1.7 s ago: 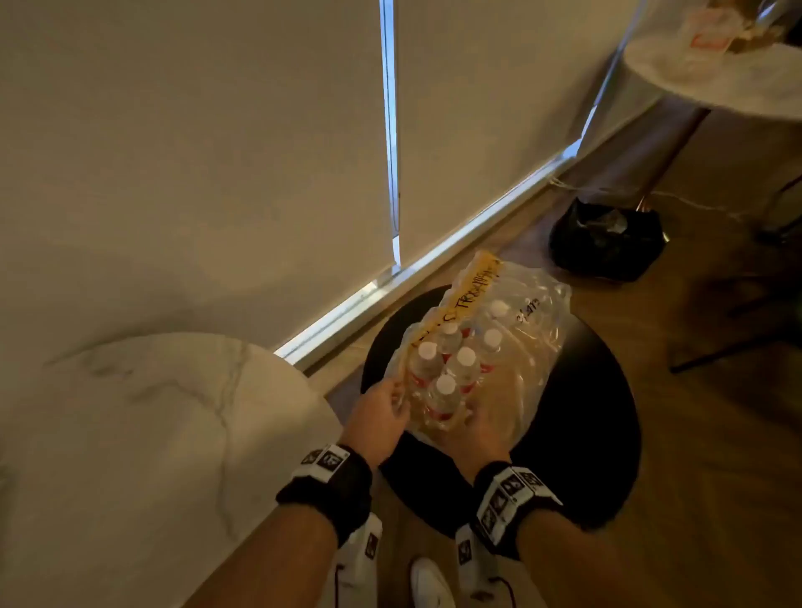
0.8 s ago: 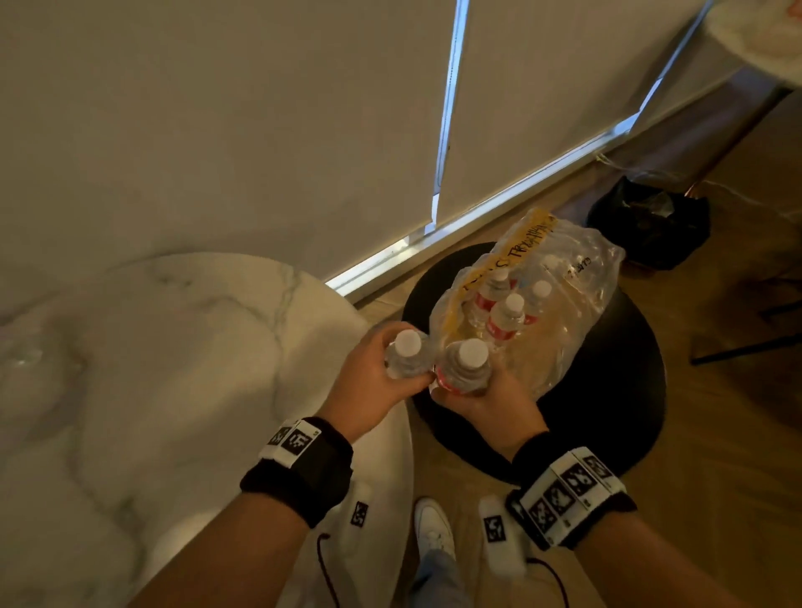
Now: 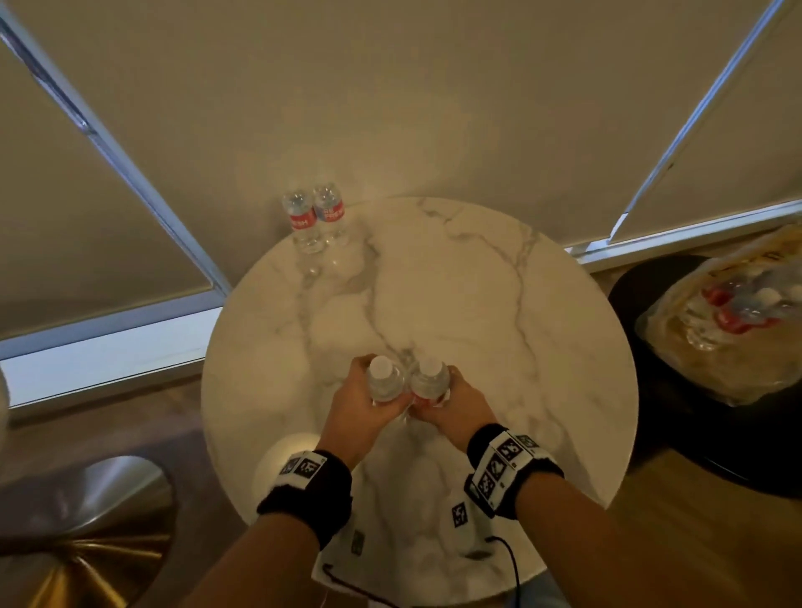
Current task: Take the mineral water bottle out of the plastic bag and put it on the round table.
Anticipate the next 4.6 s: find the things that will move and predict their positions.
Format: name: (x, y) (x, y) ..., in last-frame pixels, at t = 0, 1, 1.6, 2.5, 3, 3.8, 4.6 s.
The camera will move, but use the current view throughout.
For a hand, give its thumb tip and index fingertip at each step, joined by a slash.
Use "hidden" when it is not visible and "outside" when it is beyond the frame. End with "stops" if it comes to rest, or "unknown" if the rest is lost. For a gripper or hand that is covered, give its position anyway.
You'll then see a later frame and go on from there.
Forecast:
small water bottle with red label: (725, 291) (725, 291) (728, 297) (496, 416) (458, 418) hidden hidden
small water bottle with red label: (741, 316) (741, 316) (756, 326) (541, 409) (501, 414) hidden hidden
clear plastic bag with yellow strip: (733, 320) (749, 321) (734, 323) (734, 323) (734, 323) (756, 314) (755, 316)
left hand: (413, 397)/(384, 364) (726, 302)/(724, 303) (760, 310)/(761, 278) (522, 438)/(509, 391) (483, 446)/(445, 378) (749, 365)/(730, 370) (783, 292)/(773, 273)
right hand: (409, 411)/(430, 375) (732, 319)/(746, 328) (736, 333)/(746, 321) (522, 443)/(528, 406) (483, 453)/(497, 406) (766, 344)/(760, 349) (763, 312)/(777, 301)

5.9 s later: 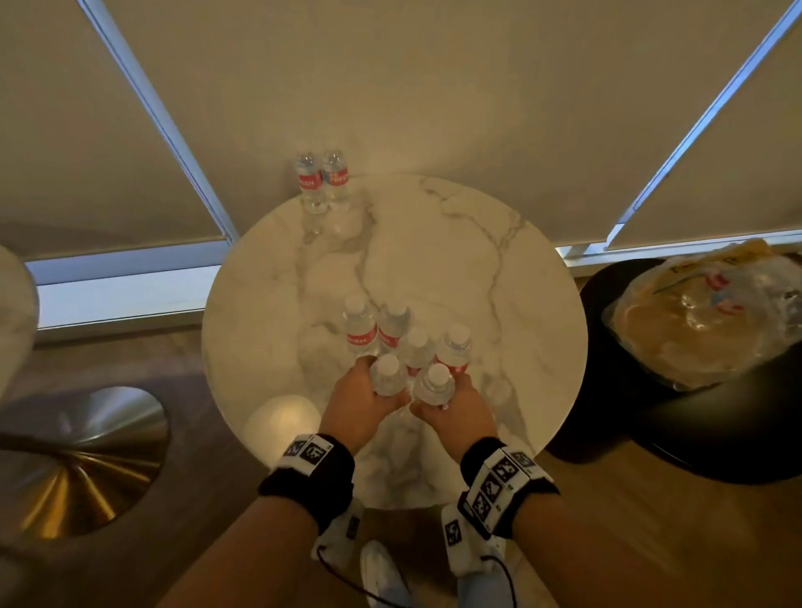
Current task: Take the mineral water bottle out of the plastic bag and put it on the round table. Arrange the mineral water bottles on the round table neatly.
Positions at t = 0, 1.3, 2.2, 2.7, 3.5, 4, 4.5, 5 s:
small water bottle with red label: (361, 327) (361, 327) (361, 327) (361, 327) (361, 327) (360, 328) (380, 217) (365, 186)
small water bottle with red label: (393, 326) (393, 326) (393, 326) (393, 326) (393, 326) (391, 326) (418, 221) (386, 181)
small water bottle with red label: hidden hidden (725, 327) (516, 414) (383, 408) stops
small water bottle with blue and red label: (712, 296) (770, 276) outside (594, 400) (470, 393) stops
left hand: (411, 394)/(387, 365) (698, 293)/(685, 299) (734, 349)/(718, 325) (541, 434)/(515, 391) (377, 437)/(344, 392) (371, 319)/(369, 294) (380, 188)/(378, 180) (364, 149)/(356, 142)
right hand: (413, 406)/(441, 377) (717, 297)/(720, 296) (769, 345)/(786, 323) (567, 424)/(575, 388) (486, 399)/(489, 353) (384, 316)/(387, 297) (415, 187)/(417, 183) (382, 146)/(377, 140)

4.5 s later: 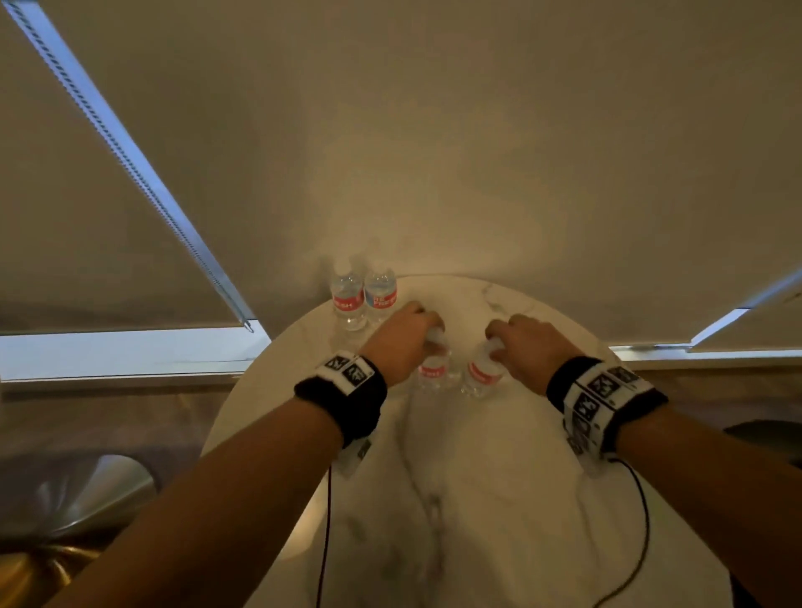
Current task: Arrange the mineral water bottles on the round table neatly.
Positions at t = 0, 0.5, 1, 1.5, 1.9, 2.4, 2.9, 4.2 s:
small water bottle with red label: (434, 361) (414, 295) (410, 280) stops
small water bottle with red label: (484, 369) (441, 295) (442, 285) stops
small water bottle with red label: outside outside outside outside (469, 575) (360, 347) (347, 324) (342, 315)
small water bottle with red label: outside outside outside outside (534, 589) (411, 342) (380, 320) (379, 320)
left hand: (443, 351)/(440, 331) (421, 271)/(411, 258) (431, 304)/(425, 292) outside (487, 588)/(490, 551) (367, 333)/(362, 321) (350, 305)/(344, 290) outside
right hand: (492, 351)/(493, 339) (446, 271)/(439, 259) (476, 329)/(478, 304) outside outside/(559, 578) (415, 329)/(415, 317) (379, 308)/(371, 289) outside

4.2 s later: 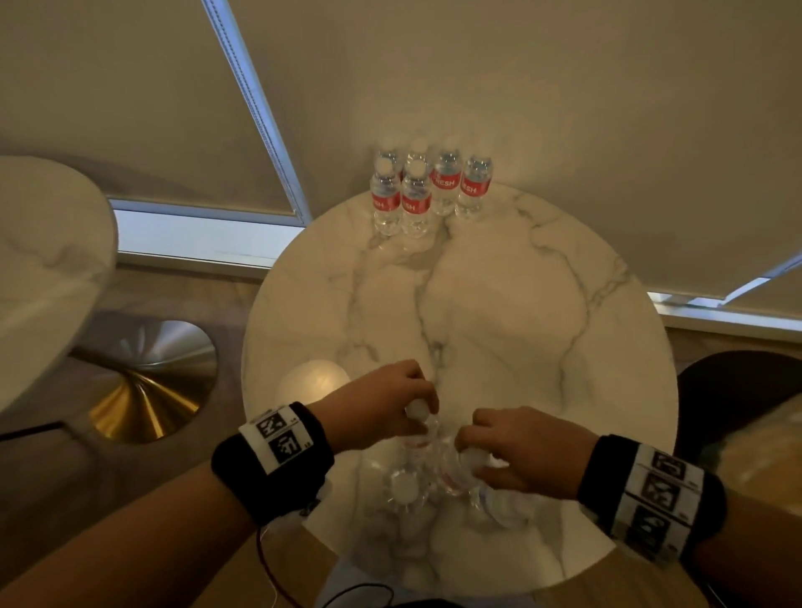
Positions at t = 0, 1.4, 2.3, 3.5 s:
small water bottle with red label: (420, 429) (446, 204) stops
small water bottle with red label: (461, 469) (474, 211) (476, 202) (476, 202)
small water bottle with red label: (405, 489) hidden (405, 492) (499, 247)
small water bottle with blue and red label: (501, 505) hidden (498, 501) (507, 177)
left hand: (426, 430)/(437, 408) (453, 182)/(455, 158) (416, 531)/(428, 490) (502, 240)/(517, 225)
right hand: (470, 474)/(457, 448) (485, 192)/(484, 158) (503, 524)/(499, 488) (508, 170)/(524, 147)

